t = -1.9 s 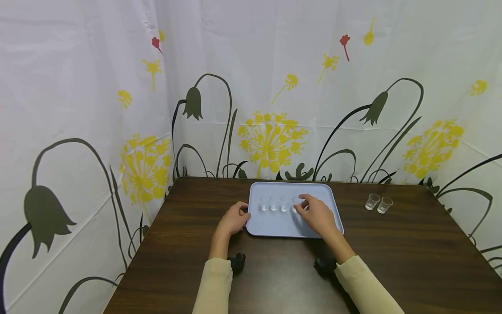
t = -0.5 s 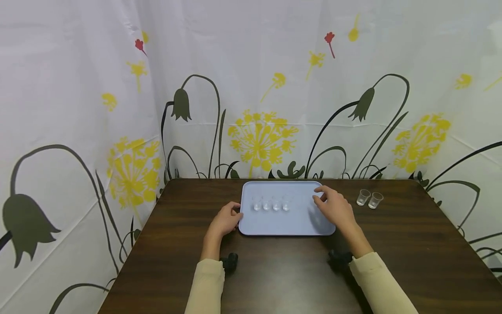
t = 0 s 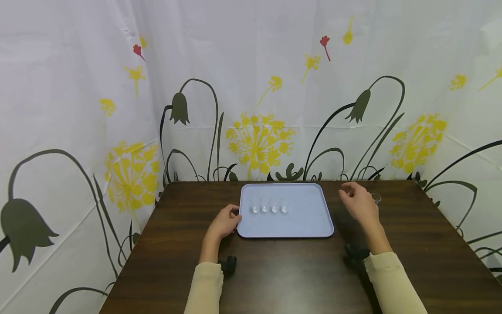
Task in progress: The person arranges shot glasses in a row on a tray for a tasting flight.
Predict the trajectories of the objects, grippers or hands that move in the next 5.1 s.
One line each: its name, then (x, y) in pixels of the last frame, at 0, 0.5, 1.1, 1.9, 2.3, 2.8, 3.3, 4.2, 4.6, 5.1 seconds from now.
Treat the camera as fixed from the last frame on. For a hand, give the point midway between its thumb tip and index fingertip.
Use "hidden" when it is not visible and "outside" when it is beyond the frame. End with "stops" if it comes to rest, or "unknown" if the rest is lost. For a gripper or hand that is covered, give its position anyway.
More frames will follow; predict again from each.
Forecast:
clear shot glass: (361, 198) (361, 198) (362, 197) (356, 198) (354, 198) (353, 198) (347, 193) (322, 194) (309, 199) (298, 203)
right hand: (330, 188) (348, 188) (348, 192) (342, 195) (341, 195) (341, 195) (335, 191) (311, 191) (298, 195) (288, 199)

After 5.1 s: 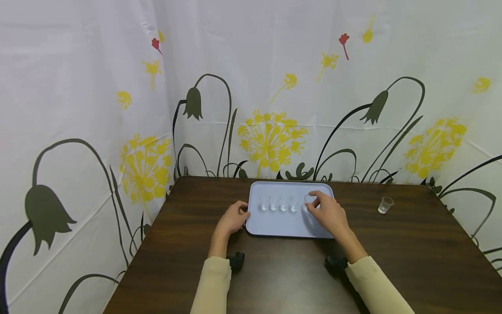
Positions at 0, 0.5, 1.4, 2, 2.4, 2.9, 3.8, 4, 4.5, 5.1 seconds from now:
clear shot glass: (385, 205) (385, 205) (385, 205) (385, 205) (385, 205) (385, 205) (386, 205) (386, 205) (379, 203) (374, 201)
right hand: (297, 198) (296, 200) (295, 199) (309, 192) (342, 184) (381, 189) (376, 200) (375, 199) (367, 198) (358, 196)

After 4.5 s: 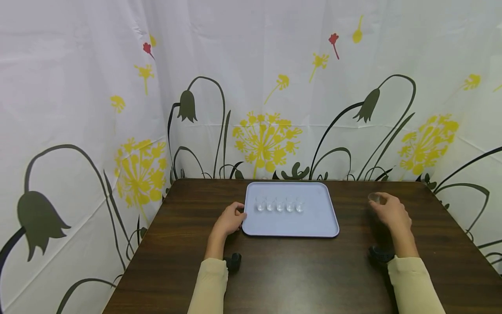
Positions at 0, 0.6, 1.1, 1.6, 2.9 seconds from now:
clear shot glass: (373, 201) (368, 198) (349, 193) (330, 194) (312, 204)
right hand: (362, 196) (354, 195) (337, 190) (318, 193) (301, 201)

